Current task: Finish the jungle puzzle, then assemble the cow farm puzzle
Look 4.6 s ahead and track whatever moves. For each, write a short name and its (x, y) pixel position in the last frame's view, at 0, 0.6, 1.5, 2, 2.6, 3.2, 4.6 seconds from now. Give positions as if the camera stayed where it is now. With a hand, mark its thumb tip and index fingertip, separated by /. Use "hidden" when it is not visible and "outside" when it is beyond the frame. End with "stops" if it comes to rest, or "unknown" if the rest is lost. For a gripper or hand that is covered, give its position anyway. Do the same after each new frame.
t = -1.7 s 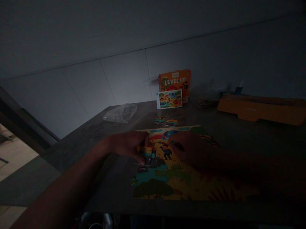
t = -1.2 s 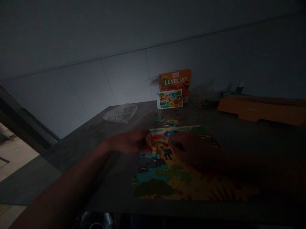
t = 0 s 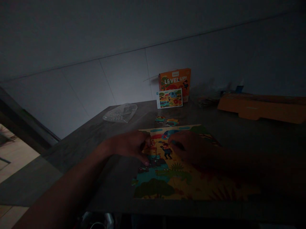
jigsaw piece with hippo head: (149, 158) (149, 157) (127, 157) (128, 160) (131, 160) stops
left hand: (148, 167)/(148, 150) (146, 167)/(151, 149) (128, 155)/(129, 149) (125, 168)/(133, 150) (130, 171)/(140, 152) (132, 168)/(140, 152) (133, 166)/(140, 152)

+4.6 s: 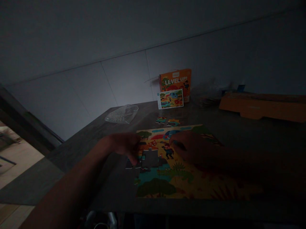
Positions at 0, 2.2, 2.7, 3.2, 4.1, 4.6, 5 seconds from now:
jigsaw piece with hippo head: (135, 160) (153, 161) stops
jigsaw piece with hippo body: (174, 122) hidden hidden hidden (168, 139) (170, 148) (169, 148)
left hand: (135, 167)/(142, 152) (149, 159)/(141, 157) (157, 145)/(148, 145) (164, 146)/(166, 131) (164, 142)/(168, 129) (166, 151)/(171, 130) (162, 149)/(171, 136)

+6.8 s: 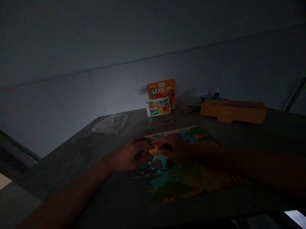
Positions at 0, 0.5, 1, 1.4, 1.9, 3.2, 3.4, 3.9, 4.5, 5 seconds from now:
left hand: (151, 158)/(153, 154) (151, 158)/(153, 155) (151, 159)/(154, 155) (150, 159)/(153, 155) (151, 158)/(153, 155) (151, 160)/(152, 154) (151, 160)/(151, 155) (152, 164)/(153, 160) (152, 164)/(155, 161) (153, 164)/(156, 163)
right hand: (159, 152)/(151, 147) (159, 153)/(151, 147) (159, 153)/(151, 149) (158, 153)/(151, 149) (158, 153)/(152, 151) (163, 164)/(149, 147) (164, 171)/(149, 148) (164, 173)/(150, 152) (163, 175)/(155, 160) (163, 175)/(155, 161)

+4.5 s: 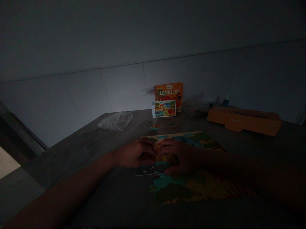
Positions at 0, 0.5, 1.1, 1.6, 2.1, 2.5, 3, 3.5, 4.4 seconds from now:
corner jigsaw piece with plants: (155, 128) (155, 128) (155, 128) (155, 128) (155, 128) (155, 128) (155, 128) (155, 126) (141, 168)
left hand: (155, 164)/(158, 162) (156, 164)/(159, 163) (156, 174)/(156, 162) (155, 177)/(155, 162) (157, 175)/(156, 162) (151, 143)/(155, 140) (156, 132)/(149, 128) (153, 129)/(149, 125) (145, 162)/(145, 160)
right hand: (166, 177)/(159, 160) (165, 176)/(158, 161) (165, 176)/(157, 162) (165, 176)/(158, 163) (164, 173)/(158, 163) (166, 166)/(162, 175) (166, 189)/(157, 177) (167, 202)/(153, 173) (171, 200)/(155, 165)

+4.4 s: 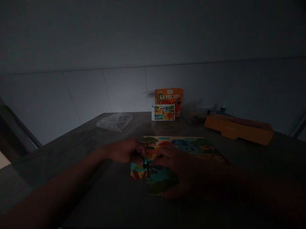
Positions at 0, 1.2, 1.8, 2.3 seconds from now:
corner jigsaw piece with plants: (139, 169) (141, 181) (141, 183) (143, 183)
left hand: (142, 164)/(142, 162) (139, 198)/(149, 171) (147, 188)/(148, 168) (150, 179)/(142, 171)

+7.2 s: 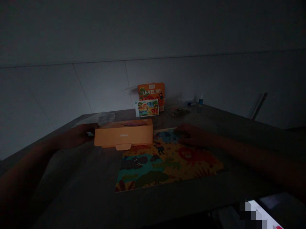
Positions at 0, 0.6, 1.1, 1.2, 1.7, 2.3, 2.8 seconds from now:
flat orange cardboard box: (124, 135) (101, 131) stops
assembled jungle puzzle: (166, 157) (166, 157) (166, 157) (166, 157) (176, 153) (183, 152) (222, 136)
left hand: (96, 137)/(101, 136) (141, 149)/(152, 145) (123, 147)/(121, 151) (122, 157)/(123, 155) (132, 165)/(134, 153) (130, 157)/(135, 151) (130, 157)/(135, 152)
right hand: (179, 141)/(174, 132) (178, 143)/(172, 133) (179, 142)/(174, 132) (179, 141)/(175, 132) (172, 159)/(160, 148) (149, 187)/(134, 168) (198, 151)/(183, 144)

